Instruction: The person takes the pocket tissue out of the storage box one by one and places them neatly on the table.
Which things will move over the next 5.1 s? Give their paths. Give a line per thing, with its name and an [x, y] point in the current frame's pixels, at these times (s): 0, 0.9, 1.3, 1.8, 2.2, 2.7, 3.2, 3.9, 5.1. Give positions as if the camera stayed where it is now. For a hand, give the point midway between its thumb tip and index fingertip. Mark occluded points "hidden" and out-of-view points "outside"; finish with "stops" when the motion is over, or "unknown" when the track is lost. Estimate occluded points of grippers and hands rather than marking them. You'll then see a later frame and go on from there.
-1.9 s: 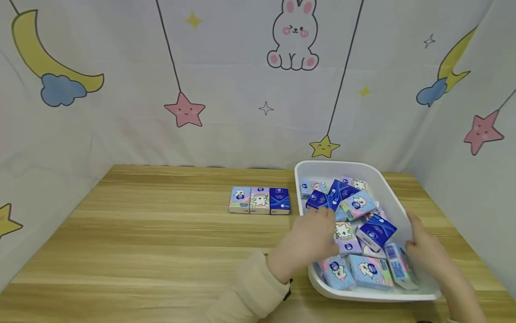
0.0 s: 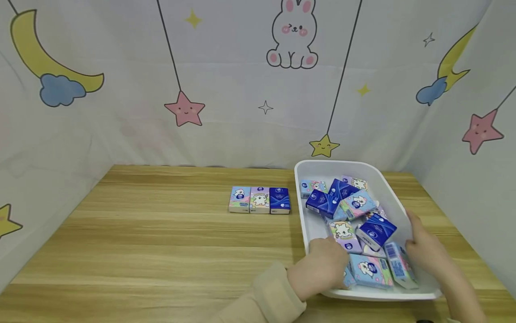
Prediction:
light blue cartoon tissue pack: [343, 276] [343, 275] [339, 269] [337, 259] [336, 249] [327, 232] [309, 211] [284, 200] [239, 191]
left hand: [340, 274] [335, 274] [330, 273] [327, 261] [329, 247] [322, 229] [304, 213] [282, 201] [239, 189]

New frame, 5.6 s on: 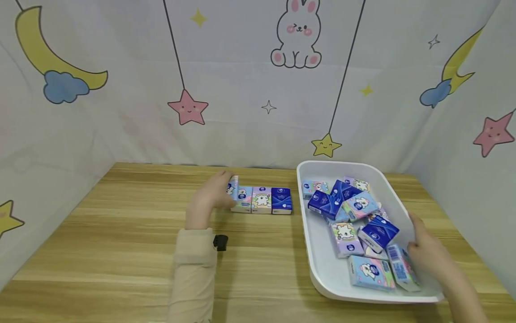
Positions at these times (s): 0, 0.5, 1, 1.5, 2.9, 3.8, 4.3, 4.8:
light blue cartoon tissue pack: [231, 188] [227, 191] [226, 194] [226, 196] [221, 197] stops
left hand: [230, 188] [224, 189] [223, 191] [225, 193] [226, 184] [253, 164] [288, 174] [304, 183]

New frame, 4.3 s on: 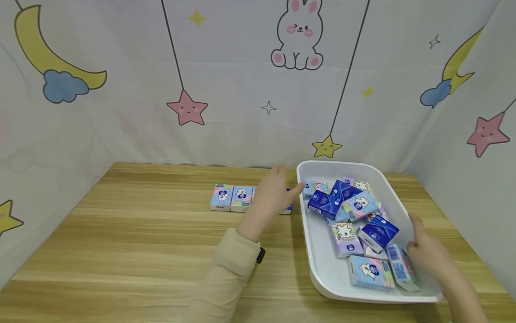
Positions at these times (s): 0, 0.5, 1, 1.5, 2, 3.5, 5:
dark blue tissue pack: [323, 204] [323, 204] [323, 204] [323, 204] [323, 204] [335, 208] [326, 203]
left hand: [288, 174] [304, 183] [308, 187] [314, 191] [324, 195] [330, 210] [325, 202]

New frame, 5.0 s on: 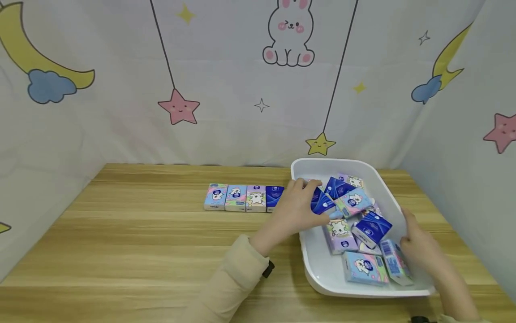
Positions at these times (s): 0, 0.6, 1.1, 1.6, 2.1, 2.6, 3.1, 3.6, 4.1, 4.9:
dark blue tissue pack: [319, 200] [296, 196] [286, 205] [284, 220] [284, 224] [284, 225] stops
left hand: [319, 199] [294, 195] [285, 201] [279, 213] [279, 214] [277, 216] [277, 216] [277, 214] [278, 207] [296, 200]

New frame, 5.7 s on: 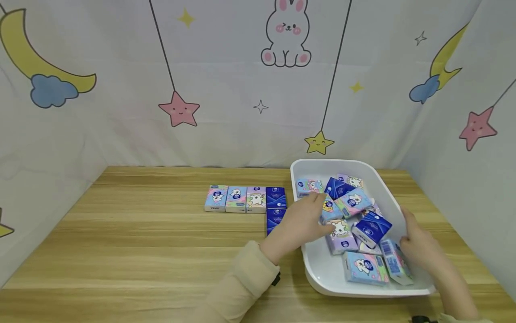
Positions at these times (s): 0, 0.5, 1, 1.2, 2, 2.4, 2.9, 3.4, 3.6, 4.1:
left hand: [323, 208] [331, 219] [332, 225] [335, 226] [337, 239] [339, 240] [338, 244] [337, 242] [335, 240] [333, 238]

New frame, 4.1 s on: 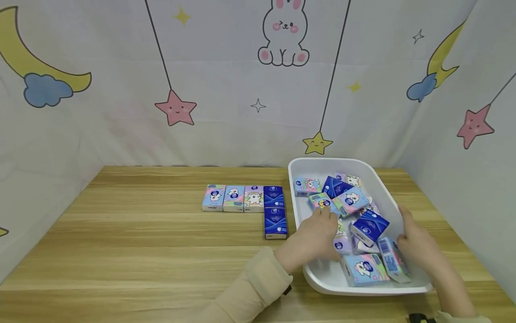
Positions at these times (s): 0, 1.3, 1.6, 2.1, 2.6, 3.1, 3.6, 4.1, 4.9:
lilac cartoon tissue pack: [339, 238] [330, 219] [320, 214] [304, 210] [288, 207] [270, 211] [260, 212] [257, 215] [257, 222]
left hand: [331, 236] [322, 220] [314, 215] [297, 209] [283, 208] [266, 207] [256, 206] [252, 209] [250, 211]

